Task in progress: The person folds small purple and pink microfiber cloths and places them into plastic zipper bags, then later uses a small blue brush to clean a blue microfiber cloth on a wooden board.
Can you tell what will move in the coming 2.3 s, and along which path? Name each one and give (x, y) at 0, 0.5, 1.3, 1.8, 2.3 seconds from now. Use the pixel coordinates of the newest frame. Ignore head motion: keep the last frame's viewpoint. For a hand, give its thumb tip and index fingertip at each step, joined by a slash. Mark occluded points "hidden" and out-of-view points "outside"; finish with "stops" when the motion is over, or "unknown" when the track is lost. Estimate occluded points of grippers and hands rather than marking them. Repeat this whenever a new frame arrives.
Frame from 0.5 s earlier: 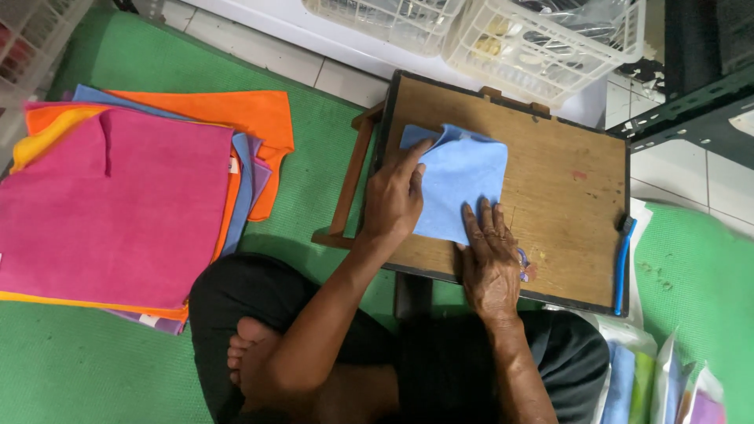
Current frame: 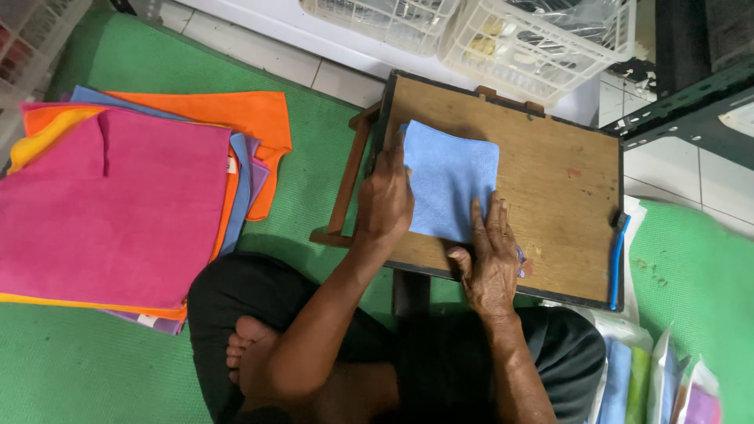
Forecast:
small blue brush: (616, 259) (617, 254) (477, 201) (468, 193) (506, 205)
left hand: (406, 170)/(397, 133) (440, 196)/(442, 157) (452, 203)/(429, 154) (463, 220)/(422, 151) (464, 222)/(423, 153)
right hand: (440, 249)/(468, 200) (599, 259)/(621, 257) (490, 213)/(488, 203) (488, 218)/(484, 201) (518, 226)/(516, 216)

